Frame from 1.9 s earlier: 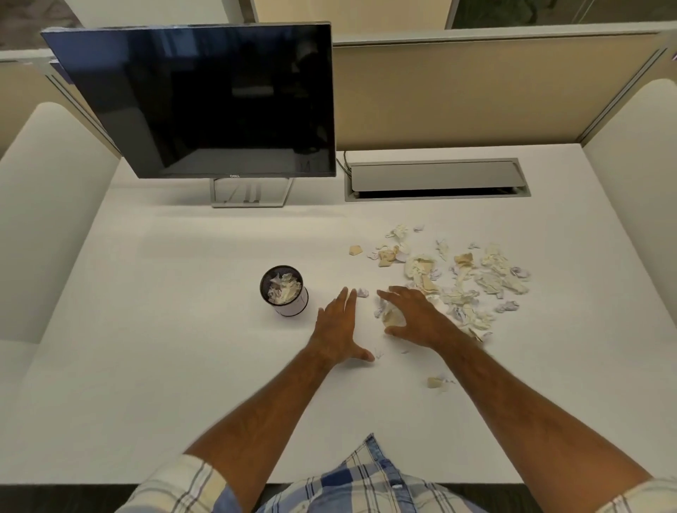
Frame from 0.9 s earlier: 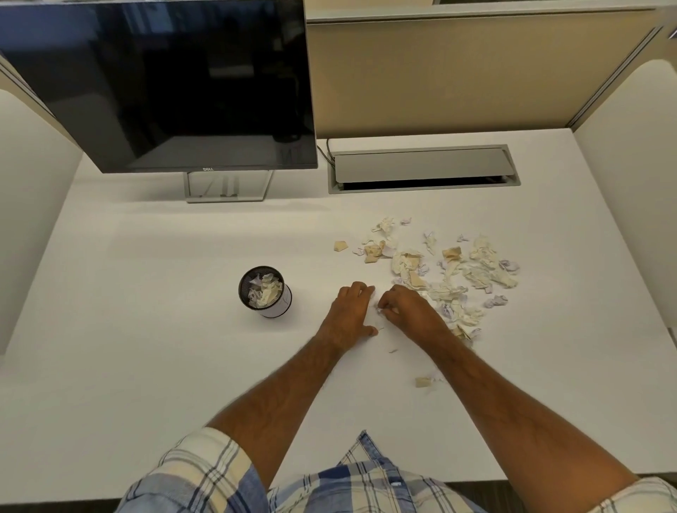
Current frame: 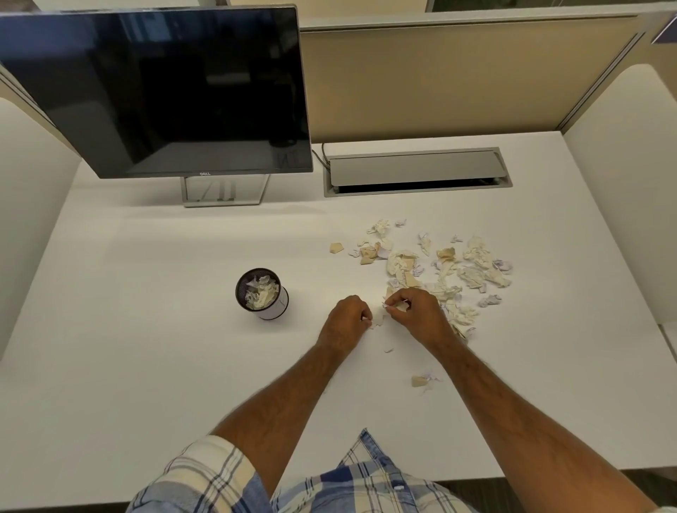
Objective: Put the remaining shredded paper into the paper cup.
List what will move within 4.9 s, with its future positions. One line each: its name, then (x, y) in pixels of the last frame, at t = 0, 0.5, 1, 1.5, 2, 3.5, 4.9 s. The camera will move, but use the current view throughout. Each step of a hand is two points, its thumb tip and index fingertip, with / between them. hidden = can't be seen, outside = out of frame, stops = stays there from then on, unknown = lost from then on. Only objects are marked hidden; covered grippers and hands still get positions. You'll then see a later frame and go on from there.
small bunch of white paper scraps: (372, 317) (354, 333) (318, 336) (257, 287) hidden hidden hidden
small bunch of cream paper scraps: (398, 306) (397, 310) (384, 313) (348, 306) (289, 285) hidden hidden
bunch of tan and white paper scraps: (461, 330) (461, 330) (461, 330) (461, 330) (461, 330) hidden (452, 347)
left hand: (368, 321)/(368, 319) (344, 340)/(350, 332) (317, 347)/(323, 344) (251, 288)/(257, 281) (223, 290)/(233, 279) (347, 338)/(347, 328) (427, 376)/(429, 371)
right hand: (389, 309)/(388, 306) (387, 313)/(387, 312) (374, 317)/(375, 315) (337, 311)/(338, 310) (283, 290)/(284, 287) (415, 325)/(410, 321) (454, 360)/(448, 352)

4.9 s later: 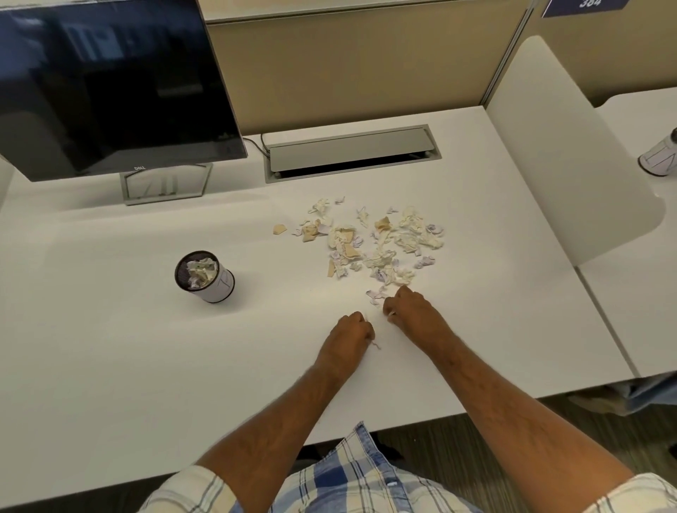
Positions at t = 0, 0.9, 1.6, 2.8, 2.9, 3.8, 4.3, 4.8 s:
pinch of beige and white paper scraps: (370, 340) (300, 301) (201, 266) hidden hidden hidden hidden hidden
bunch of tan and white paper scraps: (391, 307) (372, 302) (281, 288) (205, 268) (205, 269) (194, 272) (200, 272) (200, 272)
small cream paper scrap: hidden hidden hidden (186, 325) (186, 325) (196, 317) (203, 323) (222, 312)
left hand: (368, 335)/(371, 331) (292, 300)/(297, 303) (189, 264)/(196, 262) (161, 285)/(166, 271) (150, 287)/(155, 273) (205, 315)/(182, 288) (209, 322)/(209, 322) (212, 323)/(215, 318)
right hand: (391, 317)/(387, 311) (365, 308)/(365, 305) (272, 291)/(271, 288) (204, 260)/(200, 251) (205, 261)/(198, 256) (187, 272)/(196, 271) (228, 331)/(224, 310) (229, 308)/(233, 305)

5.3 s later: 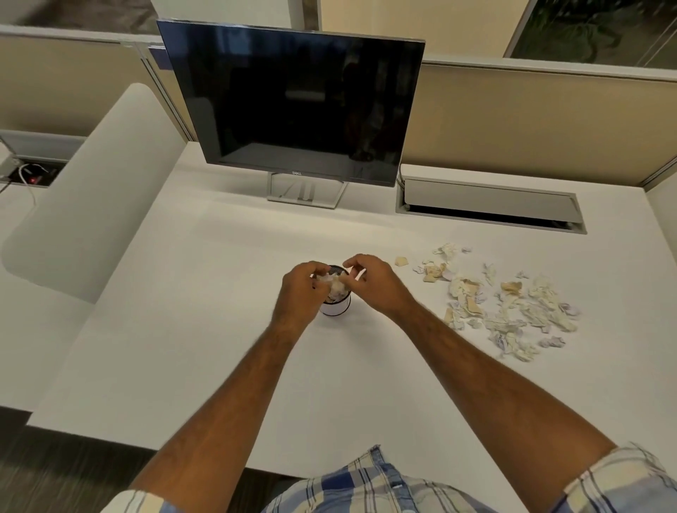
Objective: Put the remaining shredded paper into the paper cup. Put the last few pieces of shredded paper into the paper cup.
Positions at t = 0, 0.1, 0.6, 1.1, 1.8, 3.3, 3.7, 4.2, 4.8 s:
bunch of tan paper scraps: (433, 272) (433, 272) (433, 272) (433, 272) (432, 270) (327, 280) (331, 286) (333, 287) hidden
bunch of white paper scraps: (445, 253) (445, 253) (445, 253) (445, 253) (443, 272) (366, 261) (342, 282) (342, 284) (336, 282)
left hand: (323, 284)/(327, 271) (318, 284)/(324, 270) (392, 312)/(396, 305) (419, 281)/(400, 259) (434, 274)/(431, 266) (325, 284)/(324, 280) (328, 286)/(325, 287) (325, 288)/(323, 288) (329, 279)/(324, 288)
right hand: (344, 276)/(344, 268) (346, 279)/(346, 268) (419, 305)/(416, 305) (459, 281)/(457, 272) (441, 276)/(439, 268) (371, 272)/(369, 267) (341, 285)/(342, 283) stops

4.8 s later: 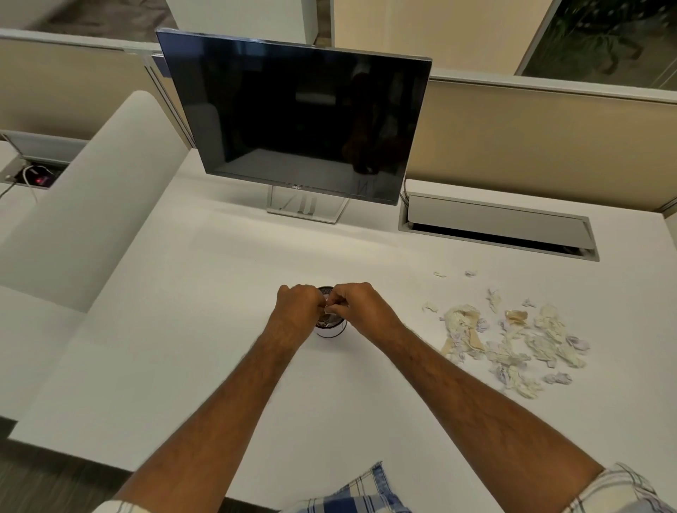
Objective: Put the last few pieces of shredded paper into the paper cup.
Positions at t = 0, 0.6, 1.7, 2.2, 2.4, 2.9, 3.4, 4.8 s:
bunch of crumpled white paper: (461, 319) (461, 319) (461, 319) (461, 319) (461, 319) (455, 314) (441, 311) (338, 301)
bunch of cream paper strips: (457, 346) (457, 346) (457, 346) (457, 346) (457, 346) (465, 342) (465, 336) (371, 304)
left hand: (323, 301)/(318, 311) (309, 304)/(321, 298) (328, 339)/(329, 318) (424, 338)/(423, 323) (447, 336)/(444, 311) (467, 324)/(451, 305) (440, 313)/(438, 308) (329, 305)/(332, 288)
right hand: (332, 309)/(331, 307) (340, 306)/(334, 304) (364, 321)/(346, 309) (453, 344)/(442, 334) (475, 349)/(466, 336) (466, 349)/(465, 334) (468, 342)/(467, 337) (384, 305)/(383, 304)

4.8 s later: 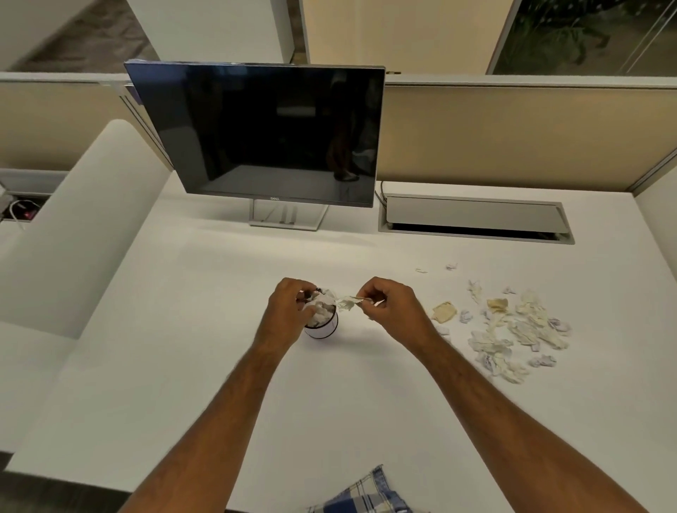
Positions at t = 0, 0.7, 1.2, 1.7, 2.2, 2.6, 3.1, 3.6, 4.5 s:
bunch of cream paper strips: (348, 304) (317, 302) (320, 306) hidden hidden hidden hidden hidden hidden
bunch of lilac and cream paper scraps: hidden (430, 339) (430, 339) (430, 339) (430, 339) (430, 339) (430, 339) (449, 340) (436, 345)
left hand: (312, 309)/(314, 292) (322, 331)/(312, 305) (335, 342)/(321, 312) (337, 346)/(327, 307) (326, 341)/(309, 309) (389, 348)/(387, 328) (431, 353)/(416, 320) (444, 348)/(452, 332) (428, 342)/(432, 344)
right hand: (363, 304)/(361, 303) (323, 303)/(323, 302) (331, 308)/(325, 313) (327, 330)/(332, 330) (343, 315)/(326, 311) (441, 346)/(426, 339) (500, 364)/(494, 343) (495, 363)/(489, 337) (483, 344)/(480, 338)

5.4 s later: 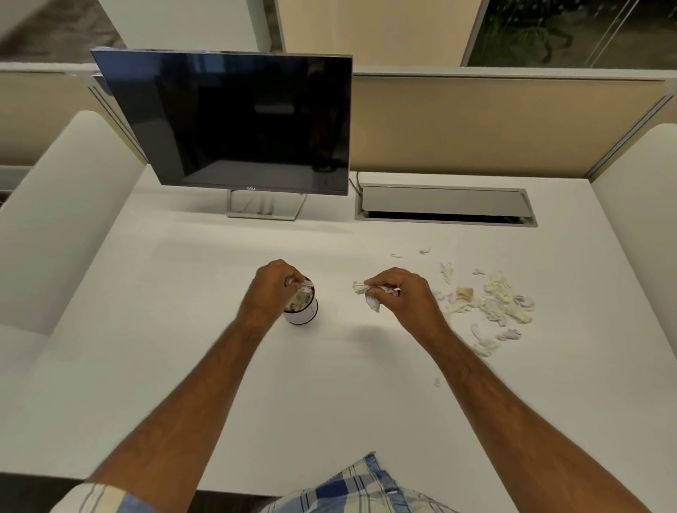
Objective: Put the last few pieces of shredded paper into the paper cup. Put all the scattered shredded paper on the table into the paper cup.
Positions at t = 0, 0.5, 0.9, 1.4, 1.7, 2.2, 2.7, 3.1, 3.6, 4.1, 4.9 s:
paper cup with black rim: (300, 303) (300, 303) (300, 303) (300, 303) (300, 303) (294, 294) (311, 299) (320, 306) (332, 314) stops
clump of white shredded paper: (369, 294) (313, 292) (287, 289) (291, 291) (290, 286) (293, 288) hidden hidden hidden hidden hidden
left hand: (293, 286)/(301, 284) (279, 283)/(280, 271) (252, 293)/(253, 283) (304, 321)/(292, 285) (311, 329)/(296, 294) (309, 333)/(301, 297) (316, 319)/(315, 301) (323, 328)/(324, 307) (340, 327)/(334, 308) (415, 364)/(405, 345) (453, 389)/(447, 341)
right hand: (373, 291)/(369, 286) (323, 290)/(318, 284) (301, 287)/(291, 281) (306, 294)/(297, 294) (303, 301)/(301, 307) (293, 312)/(302, 316) (314, 315)/(309, 309) (326, 325)/(323, 310) (402, 340)/(396, 324) (493, 352)/(491, 342) (476, 357)/(472, 328)

